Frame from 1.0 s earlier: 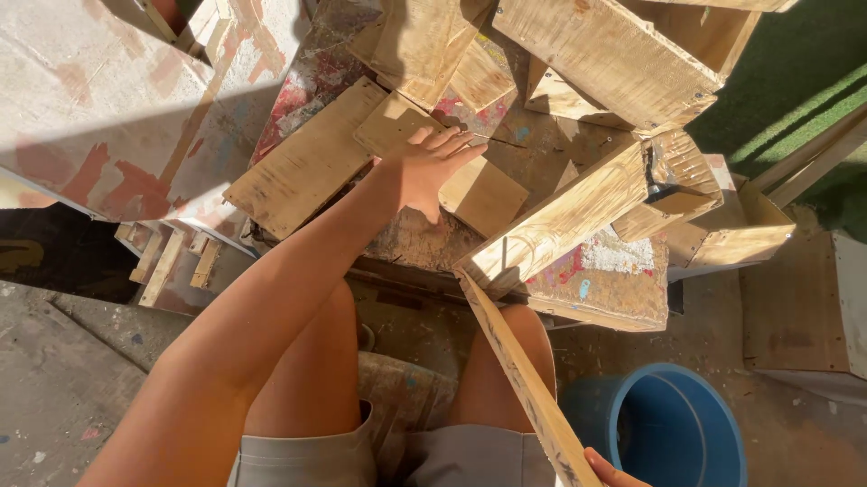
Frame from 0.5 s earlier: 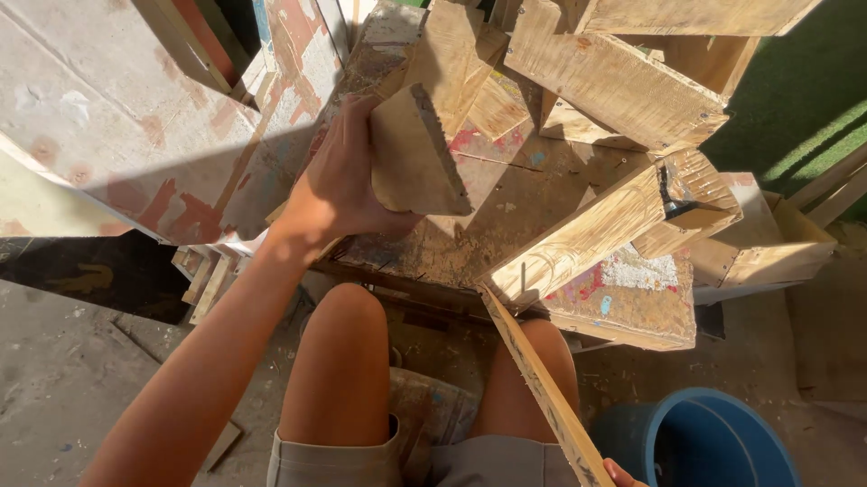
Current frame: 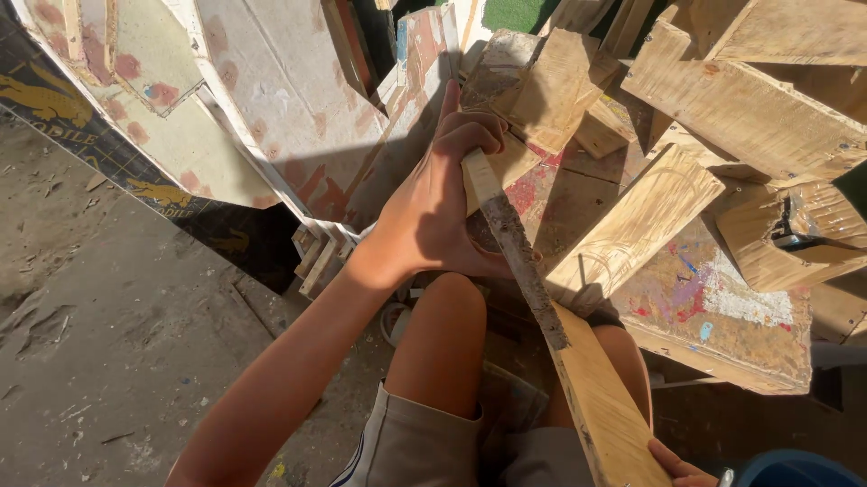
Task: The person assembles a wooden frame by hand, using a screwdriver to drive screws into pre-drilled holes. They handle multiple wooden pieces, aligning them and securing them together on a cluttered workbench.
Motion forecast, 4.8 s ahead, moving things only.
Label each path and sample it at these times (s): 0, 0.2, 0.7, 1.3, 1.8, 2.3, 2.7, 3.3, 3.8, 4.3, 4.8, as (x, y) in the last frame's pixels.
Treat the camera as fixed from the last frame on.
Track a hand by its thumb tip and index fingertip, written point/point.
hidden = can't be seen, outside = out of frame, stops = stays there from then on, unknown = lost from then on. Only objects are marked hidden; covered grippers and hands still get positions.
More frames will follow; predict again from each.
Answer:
flat wooden plank: (508, 237) (491, 250) (541, 203) (600, 236) (588, 234) (598, 229) (590, 225) (591, 231) (599, 234) (608, 237) (605, 238)
L-shaped wooden frame: hidden (565, 372) (557, 367) (563, 392) (570, 381) (591, 349) (593, 334) (592, 340) stops
black-handled screwdriver: hidden (681, 479) (650, 406) (662, 417) (674, 407) (705, 376) (717, 366) (711, 366) (709, 366) (707, 365) (702, 360)
left hand: (523, 275)/(497, 145) (504, 250)/(472, 153) (541, 191)/(546, 192) (603, 217)/(613, 215) (602, 212)/(606, 210) (590, 210)/(606, 205) (565, 205)/(590, 204) (579, 208)/(591, 207) (579, 207)/(603, 205) (590, 214)/(614, 201) (583, 221)/(610, 211)

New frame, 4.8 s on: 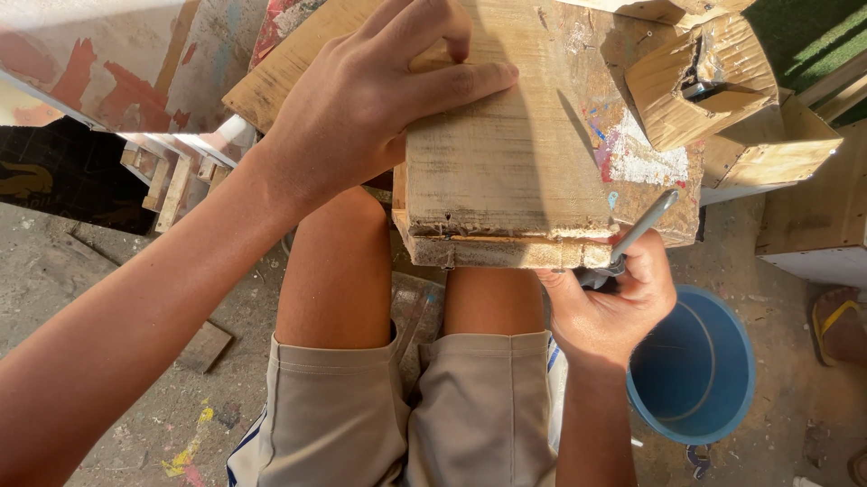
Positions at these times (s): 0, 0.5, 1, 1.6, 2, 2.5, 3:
flat wooden plank: (499, 115) (493, 114) (469, 115) (466, 117) (466, 117) (473, 111) (498, 100)
black-handled screwdriver: (616, 253) (615, 252) (621, 250) (631, 241) stops
left hand: (469, 91)/(504, 70) (468, 111)/(502, 89) (443, 105)/(474, 86) (433, 107)/(467, 85) (445, 108)/(468, 84) (439, 87)/(477, 63) (501, 53)/(474, 22)
right hand: (540, 249)/(592, 248) (540, 245)/(590, 247) (538, 246)/(587, 241) (543, 238)/(600, 232) (543, 239)/(598, 234) (540, 240)/(596, 236) (549, 249)/(599, 251)

